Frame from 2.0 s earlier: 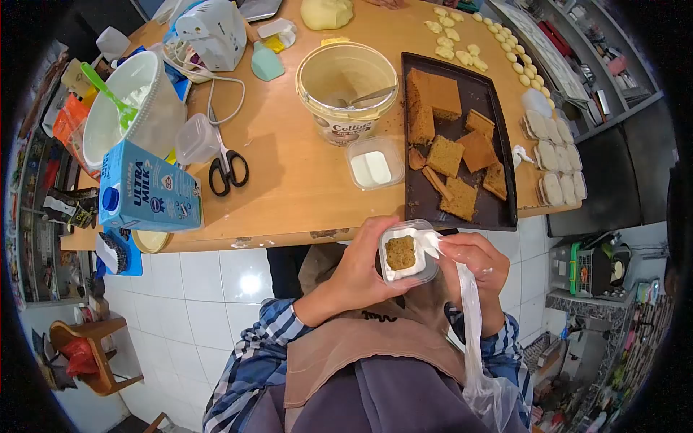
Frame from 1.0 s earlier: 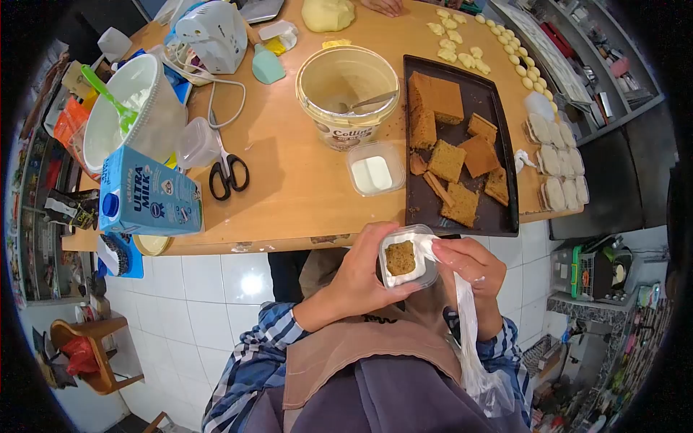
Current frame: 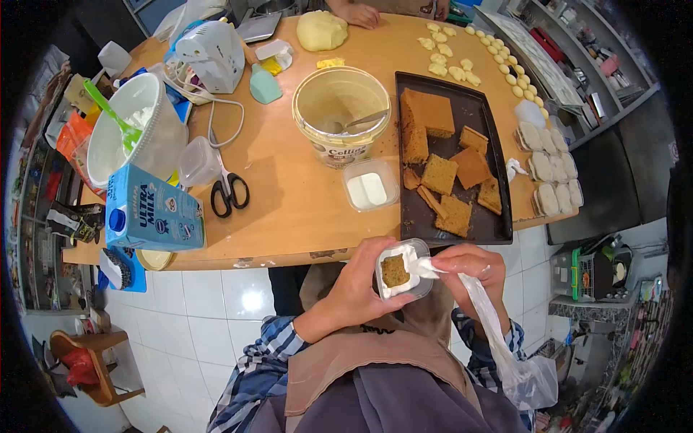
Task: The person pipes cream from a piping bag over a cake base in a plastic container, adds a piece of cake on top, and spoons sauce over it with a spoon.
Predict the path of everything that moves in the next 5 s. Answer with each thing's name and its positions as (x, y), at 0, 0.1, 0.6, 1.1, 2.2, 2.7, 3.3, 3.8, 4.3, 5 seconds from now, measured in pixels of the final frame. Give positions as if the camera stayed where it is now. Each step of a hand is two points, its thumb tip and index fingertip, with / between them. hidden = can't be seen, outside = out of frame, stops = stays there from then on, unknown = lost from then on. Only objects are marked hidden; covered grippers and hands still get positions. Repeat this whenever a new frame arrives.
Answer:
plastic piping bag of white cream: (489, 319) (490, 322) (478, 323) (475, 328) (470, 332) (469, 320) (466, 327) (462, 328) (454, 329) (444, 327)
right hand: (439, 269)/(435, 264) (437, 276)/(434, 272) (433, 260)/(432, 257) (431, 278)/(427, 276) (424, 281)/(413, 266) (410, 269)/(418, 264) (411, 275)/(420, 278) (411, 277)/(420, 280) (402, 270)/(401, 260) (398, 279)/(399, 275)

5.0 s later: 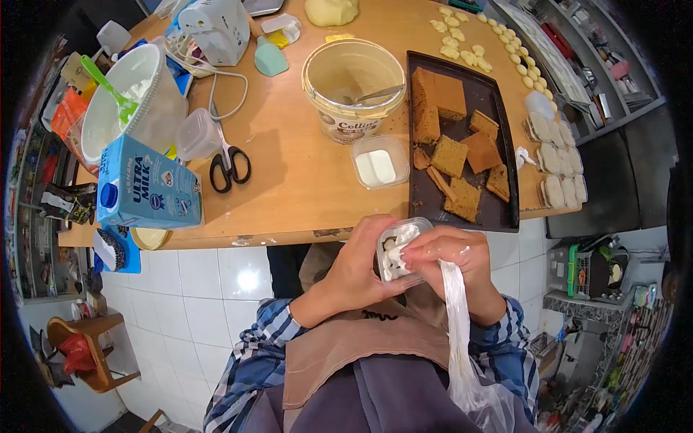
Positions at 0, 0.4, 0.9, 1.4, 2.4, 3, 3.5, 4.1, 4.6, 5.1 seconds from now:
clear plastic container with cake and cream: (401, 250) (400, 252) (401, 250) (403, 252) (399, 246) (307, 198) (308, 186) stops
plastic piping bag of white cream: (457, 314) (451, 309) (461, 311) (460, 305) (465, 314) (506, 217) (519, 222) (500, 274) (511, 233) (491, 235)
left hand: (411, 279)/(396, 218) (411, 281)/(398, 218) (408, 278)/(394, 218) (413, 282)/(399, 220) (410, 272)/(393, 216) (330, 217)/(275, 176) (333, 221)/(257, 177) (420, 271)/(424, 255) (309, 220)/(258, 187) (331, 210)/(277, 177)
right hand: (410, 262)/(412, 257) (414, 250)/(412, 246) (420, 254)/(418, 248) (422, 244)/(420, 238) (422, 262)/(422, 260) (476, 181)/(454, 172) (502, 190)/(479, 188) (430, 265)/(426, 250) (465, 217)/(441, 209) (439, 232)/(427, 201)

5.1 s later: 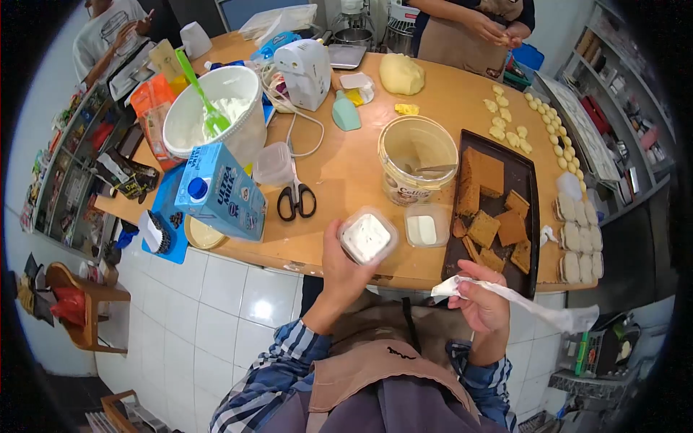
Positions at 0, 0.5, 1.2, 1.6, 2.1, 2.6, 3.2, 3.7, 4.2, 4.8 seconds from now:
clear plastic container with cake and cream: (367, 237) (421, 276) (426, 284) (428, 287) (428, 288) (427, 287) (426, 283) (425, 280) (428, 282) (429, 285)
plastic piping bag of white cream: (506, 293) (520, 304) (500, 315) (492, 320) (488, 320) (486, 325) (481, 327) (486, 323) stops
left hand: (380, 257)/(342, 220) (425, 293)/(403, 257) (437, 293)/(408, 277) (434, 294)/(409, 285) (433, 297)/(411, 287) (437, 296)/(411, 283) (438, 297)/(404, 282) (439, 296)/(406, 269) (440, 299)/(413, 265) (441, 305)/(417, 270)
right hand: (465, 287)/(459, 261) (475, 291)/(480, 268) (452, 290)/(456, 282) (450, 284)/(451, 278) (449, 283)/(451, 278) (447, 288)/(451, 286) (438, 297)/(441, 295) (440, 295)/(441, 285) (436, 290)/(440, 285) (433, 292)/(439, 290)

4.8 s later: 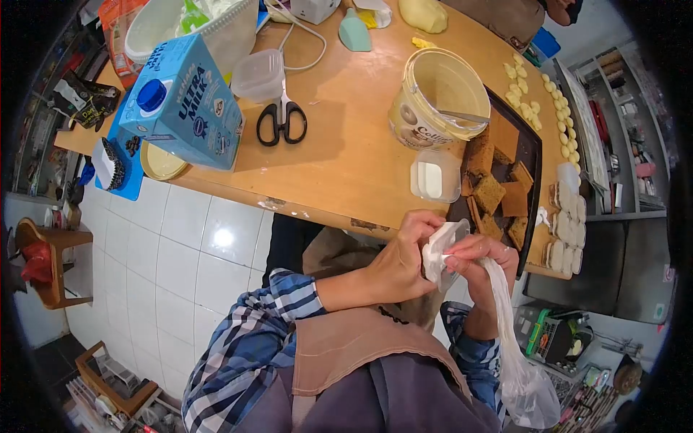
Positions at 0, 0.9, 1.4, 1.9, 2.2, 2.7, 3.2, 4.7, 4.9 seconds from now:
plastic piping bag of white cream: (502, 306) (516, 310) (482, 314) (477, 315) (483, 315) (476, 307) (464, 306) (471, 310) (485, 309)
right hand: (447, 261)/(455, 260) (468, 267)/(475, 264) (459, 268)/(462, 267) (463, 265)/(467, 264) (460, 269)/(464, 266) (468, 248)/(475, 247) (464, 245)/(471, 242) (457, 258)/(464, 258) (466, 255)/(472, 254)

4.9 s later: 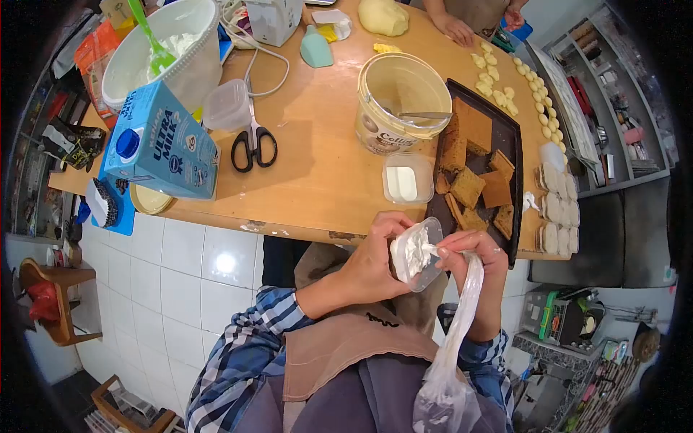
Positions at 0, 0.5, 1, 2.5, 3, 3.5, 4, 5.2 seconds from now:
plastic piping bag of white cream: (467, 305) (463, 308) (473, 301) (457, 319) (453, 314) (443, 305) (447, 306) (440, 308)
right hand: (440, 253)/(447, 251) (432, 261)/(446, 262) (443, 252)/(441, 247) (435, 282)/(435, 273) (427, 276)/(429, 260) (426, 263)/(429, 255) (432, 262)/(431, 246) (435, 261)/(439, 258)

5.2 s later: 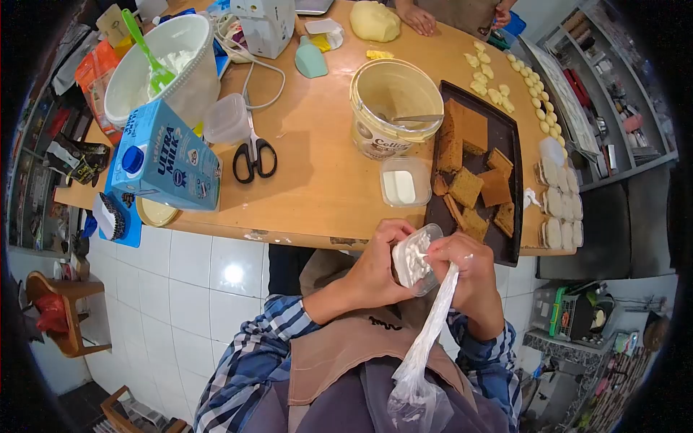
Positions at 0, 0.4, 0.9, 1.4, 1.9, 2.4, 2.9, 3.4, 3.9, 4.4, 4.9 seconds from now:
clear plastic container with cake and cream: (416, 259) (415, 259) (414, 260) (413, 258) (408, 252) (411, 255) (411, 253) (408, 250) (321, 248) (230, 269) (322, 252)
plastic piping bag of white cream: (440, 307) (444, 309) (440, 307) (440, 309) (444, 303) (459, 307) (432, 306) (492, 276) (341, 120) (275, 157) (291, 149)
left hand: (422, 281)/(406, 236) (421, 282)/(404, 237) (422, 283)/(407, 240) (421, 280)/(404, 236) (416, 276)/(394, 231) (420, 276)/(399, 234) (422, 277)/(401, 233) (414, 273)/(393, 228) (342, 266)/(295, 227) (263, 278)/(199, 259) (346, 273)/(303, 226)
right hand: (432, 262)/(437, 258) (433, 264)/(438, 258) (428, 263)/(432, 252) (435, 258)/(430, 249) (432, 254)/(434, 249) (431, 261)/(432, 252) (426, 264)/(428, 260) (438, 234)/(442, 233) (327, 172)/(339, 189) (261, 179)/(281, 193) (439, 224)/(435, 210)

